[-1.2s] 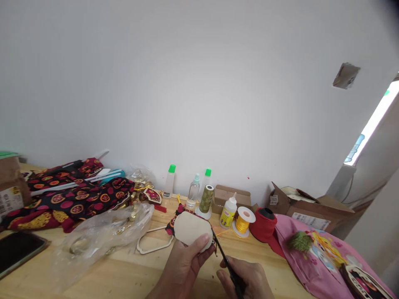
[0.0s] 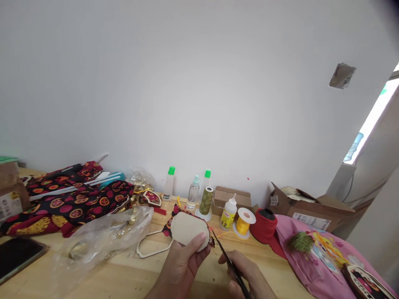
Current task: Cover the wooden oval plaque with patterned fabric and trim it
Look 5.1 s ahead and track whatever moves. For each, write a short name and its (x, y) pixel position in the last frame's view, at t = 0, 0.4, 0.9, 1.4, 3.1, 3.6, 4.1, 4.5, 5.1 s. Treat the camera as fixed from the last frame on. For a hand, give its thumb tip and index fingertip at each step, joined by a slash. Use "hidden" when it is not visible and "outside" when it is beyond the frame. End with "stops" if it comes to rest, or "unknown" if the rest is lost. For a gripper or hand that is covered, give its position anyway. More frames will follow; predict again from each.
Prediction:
wooden oval plaque with patterned fabric: (190, 230) (194, 234) (193, 233) (194, 234) (197, 238) (195, 235) (196, 234) (201, 238) (200, 237)
black-handled scissors: (231, 266) (231, 267) (229, 268) (229, 269) hidden (229, 264) (233, 265) (235, 268) (245, 263)
left hand: (205, 234)/(197, 217) (211, 237)/(204, 220) (209, 238)/(204, 225) (211, 237)/(206, 231) (209, 240)/(205, 232) (211, 238)/(206, 230) (214, 240)/(210, 234) (221, 246)/(215, 248) (218, 246)/(212, 243)
right hand: (224, 285)/(218, 265) (219, 274)/(219, 271) (219, 276)/(218, 275) (218, 276)/(218, 282) unknown

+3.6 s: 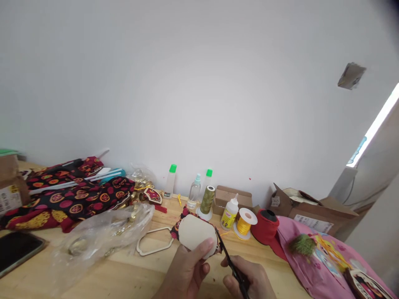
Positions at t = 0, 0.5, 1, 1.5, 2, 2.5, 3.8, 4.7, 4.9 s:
wooden oval plaque with patterned fabric: (197, 234) (198, 233) (203, 237) (202, 236) (208, 243) (221, 261) (206, 254) (220, 273) (219, 273)
black-handled scissors: (231, 265) (236, 266) (238, 269) (248, 264) (250, 262) (247, 273) (240, 263) (243, 268) (243, 269)
left hand: (214, 238)/(208, 229) (217, 240)/(213, 233) (224, 247)/(217, 247) (221, 246)/(214, 242) (224, 249)/(219, 245) (219, 244)/(225, 266) (216, 239)/(218, 239) (227, 250)/(228, 252) (227, 246)/(228, 258)
right hand: (223, 275)/(221, 271) (230, 274)/(223, 262) (227, 272)/(223, 272) (238, 267)/(231, 263) (227, 264)/(231, 245) (233, 265)/(233, 246) (242, 265)/(234, 254) (231, 270)/(226, 250) (231, 272)/(225, 251)

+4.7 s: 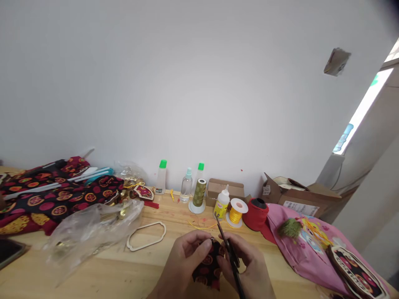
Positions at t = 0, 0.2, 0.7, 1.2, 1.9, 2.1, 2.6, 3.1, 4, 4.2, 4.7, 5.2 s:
wooden oval plaque with patterned fabric: (208, 262) (207, 262) (208, 259) (205, 268) (199, 252) (201, 254) (196, 256) (197, 249) (196, 275) (195, 276) (194, 276) (194, 273)
black-handled scissors: (231, 254) (230, 256) (231, 253) (232, 248) (227, 250) (229, 245) (229, 250) (229, 251) (230, 248) stops
left hand: (213, 239)/(215, 241) (213, 236)/(215, 247) (216, 243)/(218, 248) (212, 239)/(214, 240) (204, 228)/(206, 222) (206, 229)/(208, 221) (202, 229)/(204, 220) (203, 231)/(206, 222) (206, 238)/(200, 214) stops
right hand: (219, 257)/(214, 239) (219, 259)/(213, 241) (219, 258)/(217, 238) (218, 251)/(220, 232) (227, 255)/(219, 246) (233, 252)/(224, 239) (236, 258)/(223, 248) (234, 260)/(228, 260) (238, 250)/(224, 238) (237, 252)/(224, 241) (239, 254)/(224, 241) (241, 251)/(227, 242)

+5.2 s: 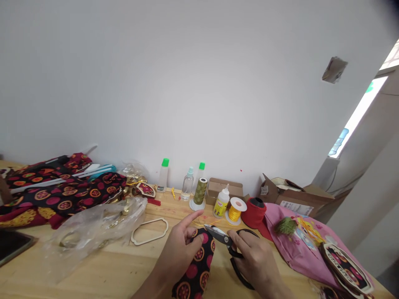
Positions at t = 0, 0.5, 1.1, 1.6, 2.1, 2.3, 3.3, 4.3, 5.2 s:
wooden oval plaque with patterned fabric: (196, 266) (199, 231) (214, 252) (214, 258) (203, 256) (201, 255) (198, 255) (196, 255) (205, 250)
black-handled scissors: (231, 243) (238, 237) (235, 254) (240, 249) (236, 240) (231, 242) (229, 244) (229, 245) (238, 244)
left hand: (205, 233)/(200, 211) (205, 228)/(209, 224) (218, 235)/(221, 244) (221, 248)/(220, 238) (212, 231)/(211, 225) (208, 228)/(208, 220) (205, 226)/(206, 220) (205, 227)/(206, 222) (211, 232)/(210, 228)
right hand: (240, 246)/(227, 238) (233, 233)/(225, 228) (225, 251)/(223, 233) (223, 248)/(225, 230) (226, 242)/(227, 226) (229, 242)/(227, 234) (231, 246)/(226, 238) (234, 247)/(227, 239) (225, 243)/(225, 229)

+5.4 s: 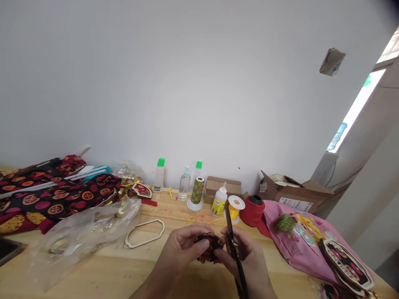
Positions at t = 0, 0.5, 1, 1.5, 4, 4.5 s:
wooden oval plaque with patterned fabric: (209, 248) (215, 251) (214, 279) (192, 228) (176, 226) (176, 226)
black-handled scissors: (234, 249) (240, 251) (234, 264) (235, 237) (200, 271) (199, 274)
left hand: (210, 241)/(212, 236) (212, 253)/(220, 249) (214, 243)/(238, 270) (184, 214)/(191, 218) (174, 216)/(171, 196) (174, 216)/(170, 195)
right hand: (215, 252)/(220, 234) (227, 249)/(225, 243) (219, 278)/(215, 259) (232, 234)/(225, 221) (194, 282)/(200, 256) (195, 283)/(198, 258)

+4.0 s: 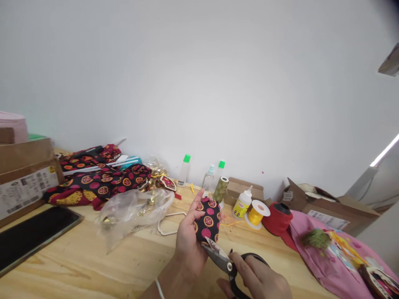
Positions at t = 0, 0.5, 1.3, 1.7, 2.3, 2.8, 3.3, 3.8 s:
wooden oval plaque with patterned fabric: (207, 221) (207, 220) (206, 222) (206, 223) (208, 227) (211, 232) stops
black-handled scissors: (231, 268) (230, 270) (230, 270) (232, 271) (232, 269) (236, 276) (239, 277) (236, 276)
left hand: (206, 211)/(200, 191) (206, 211)/(199, 190) (205, 211)/(200, 190) (205, 212)/(201, 193) (208, 217)/(203, 197) (211, 221)/(208, 202) stops
right hand: (227, 278)/(230, 254) (226, 278)/(228, 255) (227, 279)/(228, 257) (231, 276)/(231, 257) (246, 276)/(233, 257) (238, 280)/(233, 261) (238, 293)/(234, 264) (236, 283)/(233, 264)

